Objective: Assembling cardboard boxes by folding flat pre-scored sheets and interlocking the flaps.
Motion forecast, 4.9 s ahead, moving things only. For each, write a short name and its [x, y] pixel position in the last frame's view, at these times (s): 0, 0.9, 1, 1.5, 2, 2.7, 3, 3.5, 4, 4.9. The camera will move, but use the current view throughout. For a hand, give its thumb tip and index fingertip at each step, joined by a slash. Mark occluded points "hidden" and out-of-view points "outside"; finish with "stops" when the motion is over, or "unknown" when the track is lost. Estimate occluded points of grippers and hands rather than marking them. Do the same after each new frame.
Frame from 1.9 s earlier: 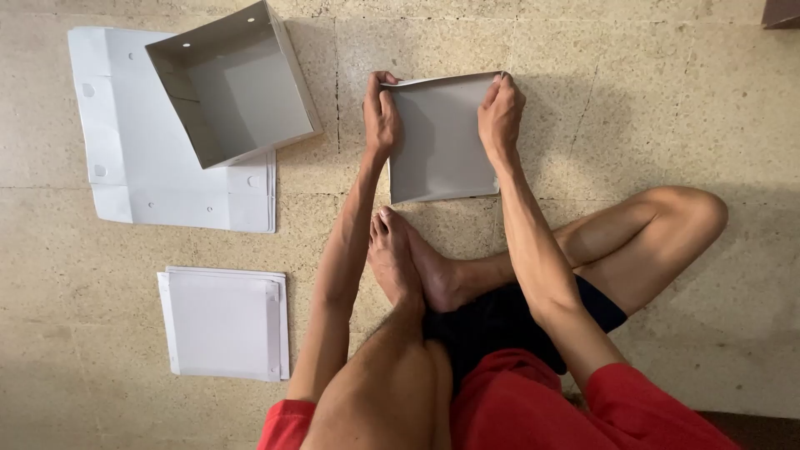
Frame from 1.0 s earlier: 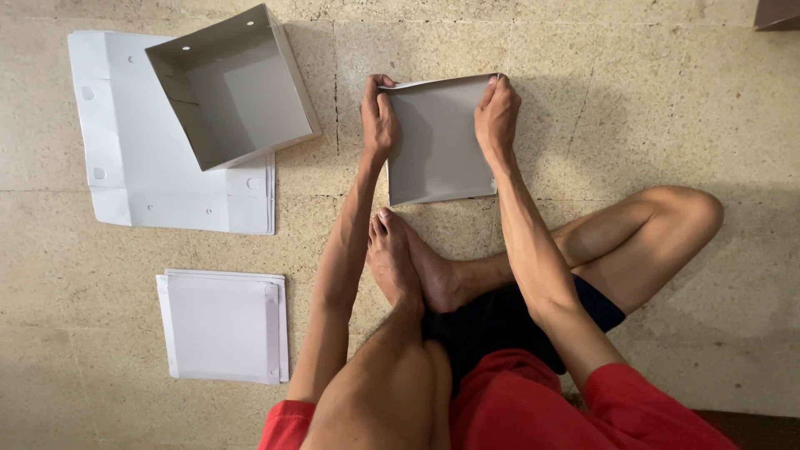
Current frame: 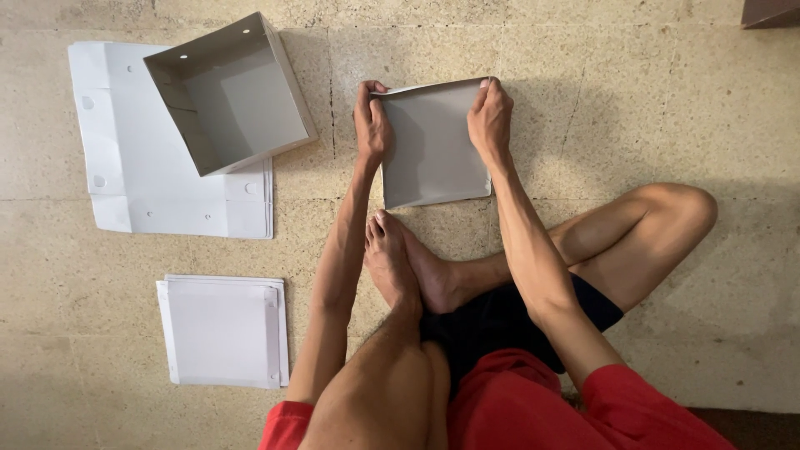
shallow gray cardboard box lid: [436, 144] [435, 145] [435, 144] [436, 145] [438, 140] [437, 116] [437, 157] [441, 155] [444, 153] [453, 143]
left hand: [372, 99]/[384, 94] [371, 100]/[384, 96] [372, 101]/[384, 96] [373, 101]/[385, 97] [398, 86]/[385, 74] [521, 107]/[523, 107] [509, 192]/[511, 190] [511, 198]/[514, 191] [507, 196]/[504, 179] [510, 204]/[512, 195]
right hand: [486, 82]/[481, 98] [488, 86]/[480, 100] [488, 84]/[481, 101] [484, 96]/[485, 81] [502, 92]/[493, 71] [481, 222]/[472, 203] [538, 191]/[537, 181] [522, 184]/[513, 179] [522, 186]/[513, 185] [519, 186]/[512, 193]

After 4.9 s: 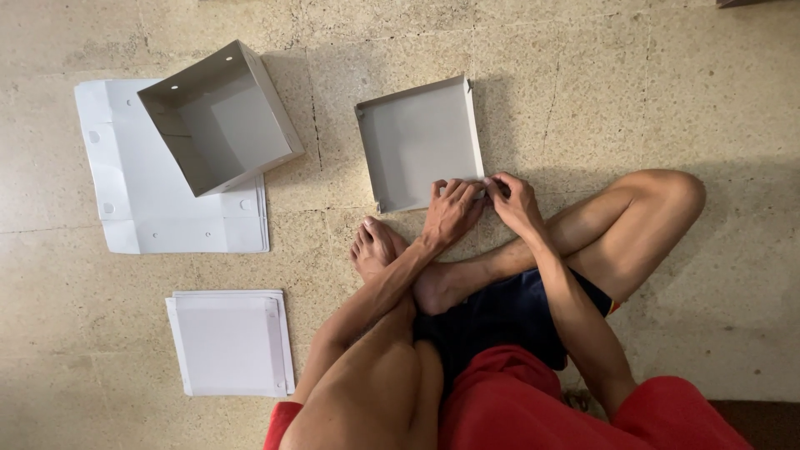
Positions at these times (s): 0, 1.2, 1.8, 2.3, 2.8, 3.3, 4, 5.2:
shallow gray cardboard box lid: [421, 144] [403, 126] stops
left hand: [483, 198]/[482, 189] [452, 179]/[454, 176] [453, 182]/[457, 172] [451, 181]/[456, 172] [451, 183]/[456, 170] [453, 180]/[457, 170] [453, 179]/[457, 172] [457, 175]/[458, 169]
right hand: [489, 180]/[484, 187] [467, 170]/[463, 178] [462, 172]/[459, 177] [461, 168]/[458, 176] [459, 170]/[458, 181] [462, 169]/[460, 176] [460, 168]/[460, 178] [465, 173]/[461, 180]

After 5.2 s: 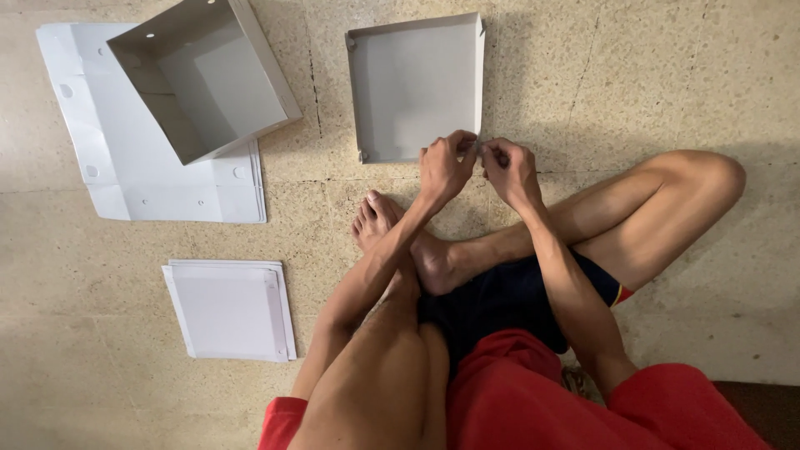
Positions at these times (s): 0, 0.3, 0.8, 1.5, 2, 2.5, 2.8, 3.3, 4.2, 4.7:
shallow gray cardboard box lid: [416, 90] [419, 91] [431, 96] [440, 109] stops
left hand: [475, 148]/[475, 140] [478, 149]/[480, 138] [420, 140]/[421, 130] [390, 175]/[382, 186] [389, 175]/[384, 186] [390, 172]/[385, 186] [390, 173]/[385, 187] stops
right hand: [485, 148]/[479, 155] [485, 154]/[481, 157] [490, 155]/[497, 168] [502, 162]/[517, 178] stops

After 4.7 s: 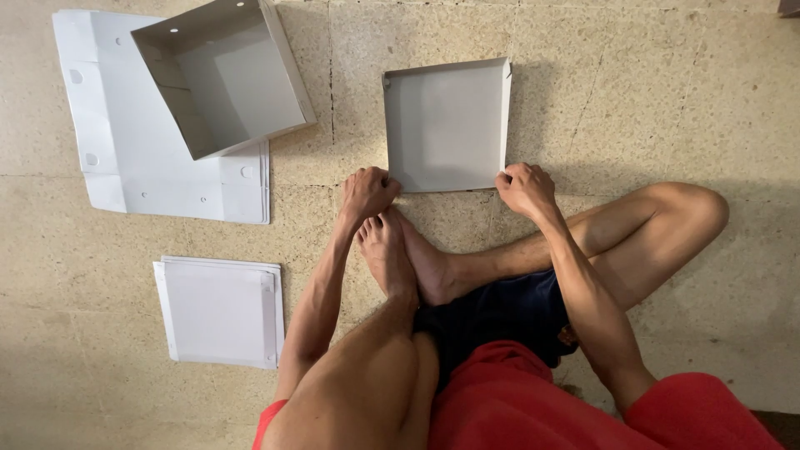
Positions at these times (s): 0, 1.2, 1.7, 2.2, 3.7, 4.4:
left hand: [392, 186]/[383, 197] [394, 186]/[385, 196] [394, 186]/[383, 196] [395, 182]/[385, 197] [506, 82]/[504, 78] [504, 90]/[507, 82]
right hand: [501, 176]/[511, 194] [501, 182]/[515, 196] [499, 177]/[514, 194] [490, 173]/[511, 198] [511, 81]/[511, 87] [513, 83]/[509, 92]

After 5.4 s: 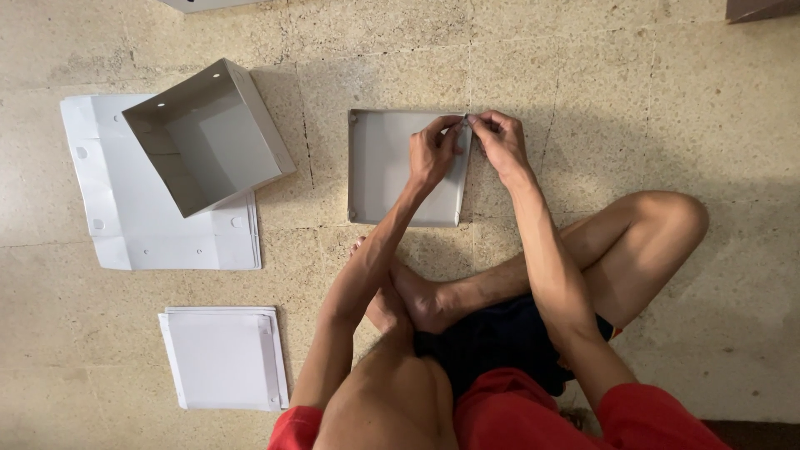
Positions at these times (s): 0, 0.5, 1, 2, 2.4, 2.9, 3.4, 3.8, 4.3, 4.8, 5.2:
left hand: [460, 128]/[463, 120] [457, 131]/[462, 120] [457, 129]/[462, 119] [462, 133]/[463, 124] [461, 131]/[463, 126] [461, 126]/[462, 123] [457, 127]/[460, 127] [361, 138]/[333, 122] [356, 131]/[349, 123] [350, 133]/[357, 131] [343, 133]/[341, 116]
right hand: [470, 117]/[468, 126] [470, 119]/[467, 126] [466, 120]/[464, 127] [465, 119]/[463, 127] [469, 122]/[463, 130] [464, 125]/[459, 129] [460, 124]/[459, 126] [457, 129]/[464, 130] [454, 115]/[463, 118] [459, 112]/[454, 129] [460, 108]/[457, 114]

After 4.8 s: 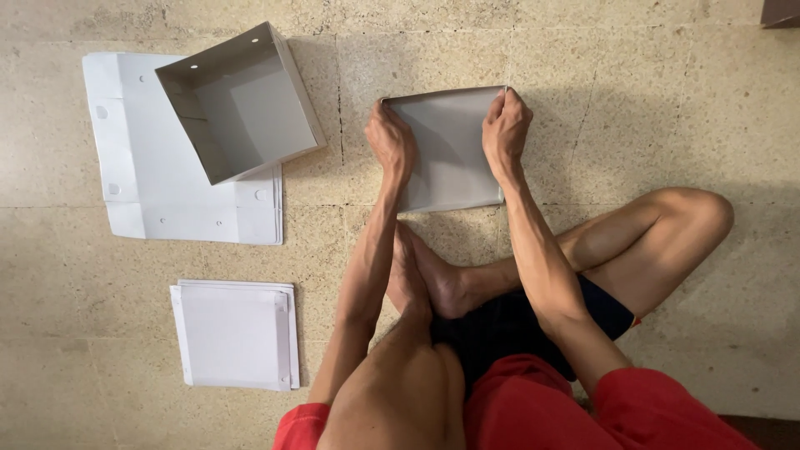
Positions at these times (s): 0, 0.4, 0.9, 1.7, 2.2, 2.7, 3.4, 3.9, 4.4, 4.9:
shallow gray cardboard box lid: [448, 150] [450, 147] [450, 148] [447, 156] [446, 153] [445, 149] [442, 152] [443, 153] [442, 149] [436, 128]
left hand: [386, 111]/[392, 110] [382, 109]/[380, 92] [385, 98]/[401, 93] [380, 104]/[395, 96] [395, 112]/[392, 96] [381, 110]/[393, 112] [383, 109]/[398, 94] [387, 111]/[389, 88] [381, 103]/[394, 112] [371, 82]/[377, 85]
right hand: [503, 95]/[495, 112] [507, 90]/[502, 97] [509, 86]/[495, 81] [492, 101]/[495, 79] [495, 96]/[495, 88] [507, 94]/[496, 98] [497, 95]/[484, 82] [497, 98]/[496, 75] [497, 90]/[488, 87] [494, 69]/[487, 79]

